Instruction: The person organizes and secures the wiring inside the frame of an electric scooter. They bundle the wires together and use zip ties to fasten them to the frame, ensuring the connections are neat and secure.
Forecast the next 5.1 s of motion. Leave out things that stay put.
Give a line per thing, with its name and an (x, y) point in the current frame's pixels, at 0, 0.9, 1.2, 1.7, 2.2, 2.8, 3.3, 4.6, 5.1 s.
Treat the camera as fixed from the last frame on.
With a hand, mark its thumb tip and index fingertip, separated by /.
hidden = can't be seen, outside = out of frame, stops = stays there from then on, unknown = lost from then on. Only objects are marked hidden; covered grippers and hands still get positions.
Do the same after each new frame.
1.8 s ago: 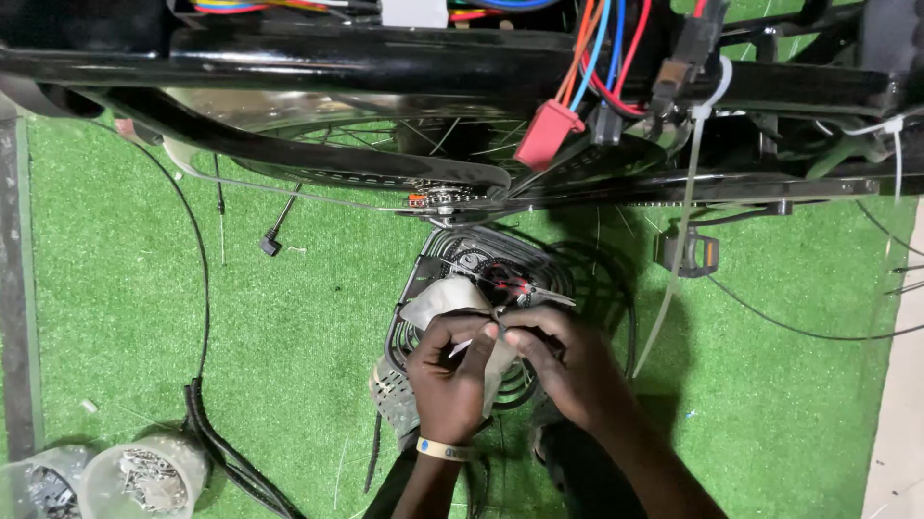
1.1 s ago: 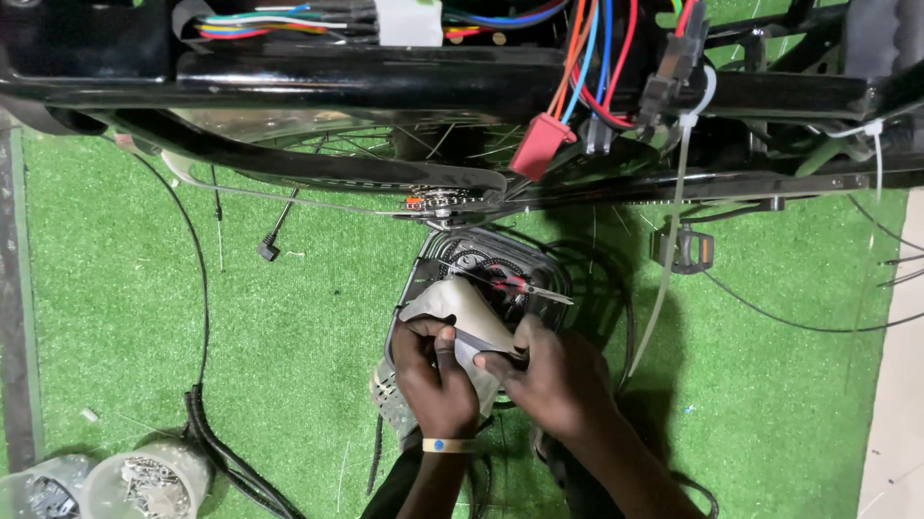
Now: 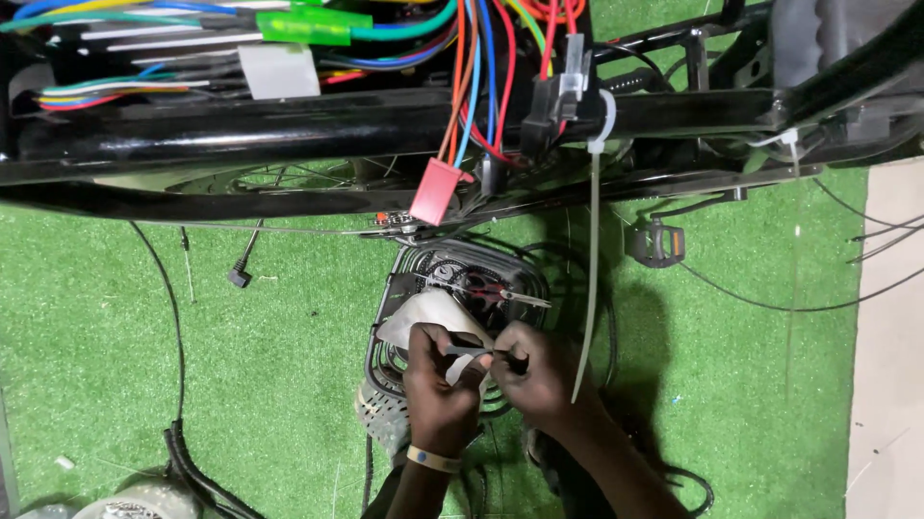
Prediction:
strip of dark tape: (479, 352) (456, 424) outside outside hidden hidden outside outside outside
left hand: (488, 362)/(449, 355) (443, 429)/(434, 405) outside unknown
right hand: (488, 357)/(502, 357) (530, 383)/(478, 382) outside outside outside outside outside unknown

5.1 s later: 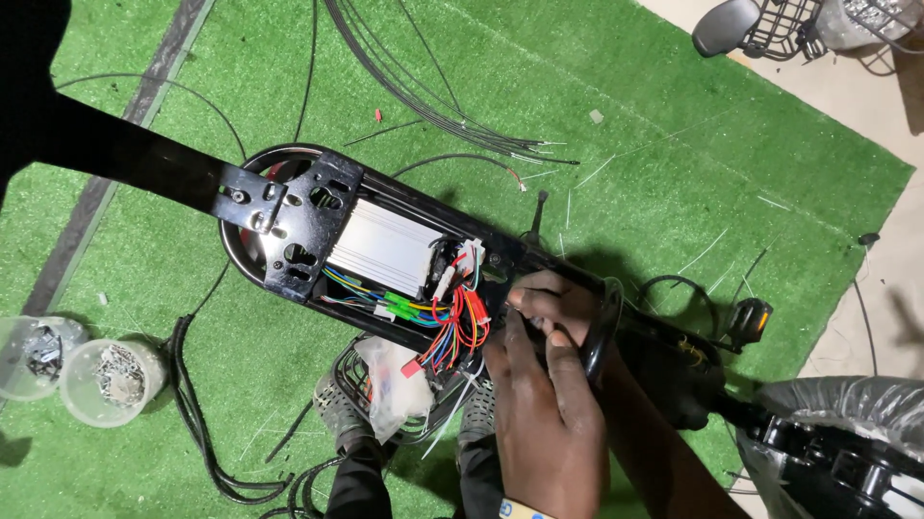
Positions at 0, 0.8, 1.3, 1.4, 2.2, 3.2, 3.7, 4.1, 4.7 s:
strip of dark tape: (520, 298) (525, 290) (537, 297) (537, 295) (515, 302) (524, 297) (540, 305) (544, 304) (551, 292)
left hand: (558, 341)/(514, 312) (521, 346)/(521, 307) (528, 337)/(529, 311) (520, 337)/(529, 314) (522, 356)/(516, 305) (517, 302)/(510, 272) (522, 318)/(530, 285) (531, 341)/(531, 287) (539, 296)/(524, 287)
right hand: (532, 289)/(541, 288) (528, 306)/(507, 283) (551, 294)/(544, 273) (559, 297)/(553, 293) (513, 302)/(523, 304) (528, 298)/(520, 299) (545, 301)/(531, 299) (549, 306)/(533, 291) (563, 289)/(548, 274)

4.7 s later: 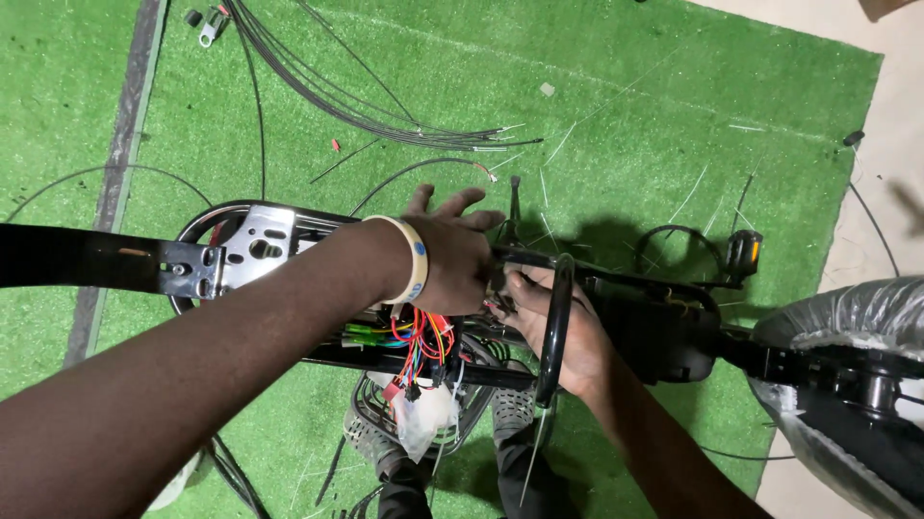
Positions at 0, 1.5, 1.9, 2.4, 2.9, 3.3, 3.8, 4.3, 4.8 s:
strip of dark tape: (500, 284) (487, 307) (500, 298) (508, 294) (503, 297) (503, 295) (501, 297) stops
left hand: (483, 292)/(476, 285) (481, 294)/(472, 302) (487, 324)/(473, 306) (490, 328)/(480, 302) (468, 329)/(469, 292) (478, 323)/(483, 279) (478, 328)/(481, 296) (509, 337)/(484, 294) (498, 309)/(494, 299)
right hand: (508, 279)/(496, 267) (480, 309)/(485, 296) (484, 312)/(496, 273) (501, 300)/(495, 294) (500, 295)/(496, 297) (509, 294)/(504, 297) (508, 293)/(501, 298) (495, 296)/(499, 290) (526, 267)/(511, 285)

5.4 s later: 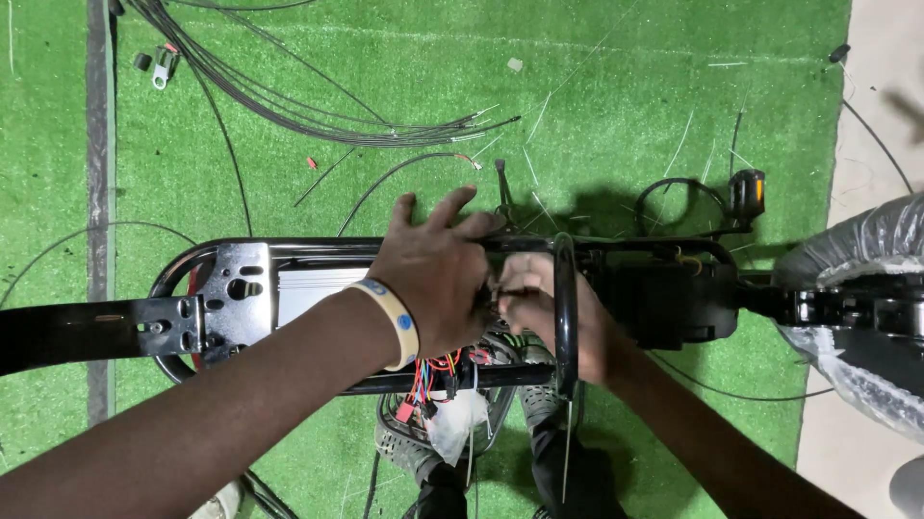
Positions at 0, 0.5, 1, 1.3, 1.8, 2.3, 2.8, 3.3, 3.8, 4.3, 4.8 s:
strip of dark tape: (494, 293) (490, 296) (493, 293) (497, 298) (499, 287) (498, 309) (504, 315) (492, 310) (493, 304) (492, 304) (501, 310)
left hand: (486, 325)/(496, 292) (485, 291)/(477, 291) (480, 308)/(473, 298) (476, 318)/(475, 302) (473, 317)/(473, 306) (494, 332)/(496, 297) (480, 323)/(484, 297) (483, 312)/(479, 306) (482, 314)/(478, 296) (460, 324)/(480, 287) (485, 349)/(492, 296)
right hand: (503, 306)/(499, 291) (496, 323)/(486, 317) (509, 310)/(495, 304) (491, 299)/(490, 293) (498, 307)/(499, 304) (499, 304)/(504, 315) (506, 330)/(523, 322) (511, 327)/(495, 315) (498, 313)/(497, 304) (500, 311)/(502, 315) (515, 312)/(519, 314)

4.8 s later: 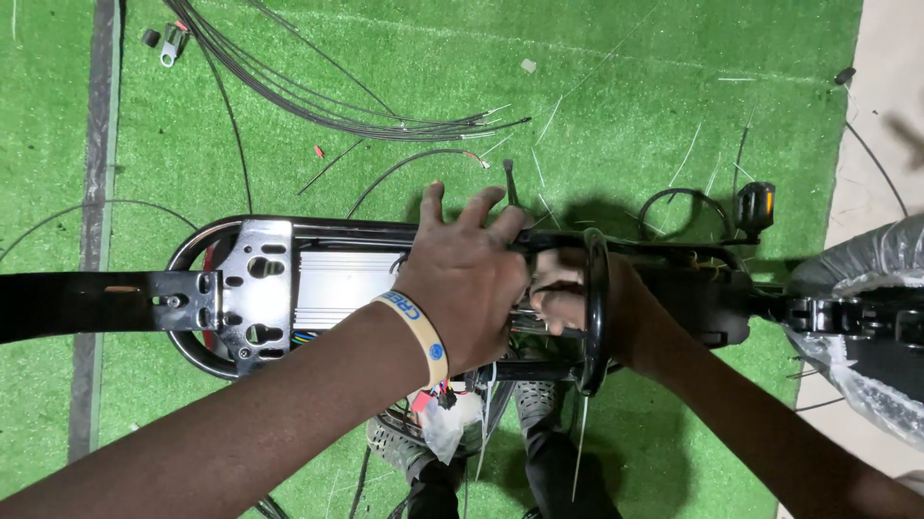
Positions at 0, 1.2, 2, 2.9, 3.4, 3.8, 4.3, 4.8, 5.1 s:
left hand: (505, 341)/(514, 288) (502, 318)/(500, 300) (498, 313)/(507, 298) (504, 304)/(507, 262) (480, 309)/(479, 276) (475, 298)/(481, 288) (489, 292)/(479, 280) (479, 293)/(472, 272) (496, 284)/(480, 286)
right hand: (537, 305)/(540, 308) (530, 321)/(522, 322) (536, 311)/(528, 292) (514, 403)/(530, 340) (507, 284)/(508, 311) (520, 290)/(523, 296) (503, 281)/(509, 305) (515, 297)/(510, 274) (513, 300)/(503, 298)

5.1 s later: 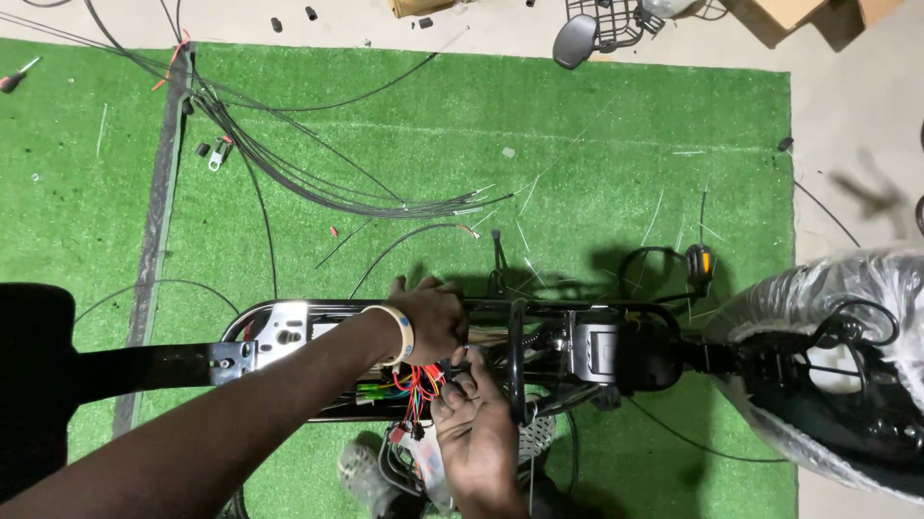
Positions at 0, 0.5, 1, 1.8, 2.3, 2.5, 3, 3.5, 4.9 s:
bundle of multicolored wires with connectors: (417, 383) (417, 383) (417, 383) (414, 388) (408, 388) (399, 394) (410, 388) (402, 387) (399, 388)
left hand: (460, 346)/(451, 348) (449, 355)/(466, 359) (435, 347)/(466, 327) (386, 374)/(392, 329) (364, 350)/(372, 312) (329, 369)/(341, 338) (345, 432)/(355, 395) (344, 425)/(347, 378) (349, 419)/(342, 399)
right hand: (473, 358)/(467, 356) (542, 468)/(554, 438) (475, 428)/(478, 375) (477, 400)/(472, 394) (424, 412)/(444, 381) (405, 436)/(426, 403) (429, 457)/(445, 424) (390, 470)/(426, 408) (374, 452)/(385, 410)

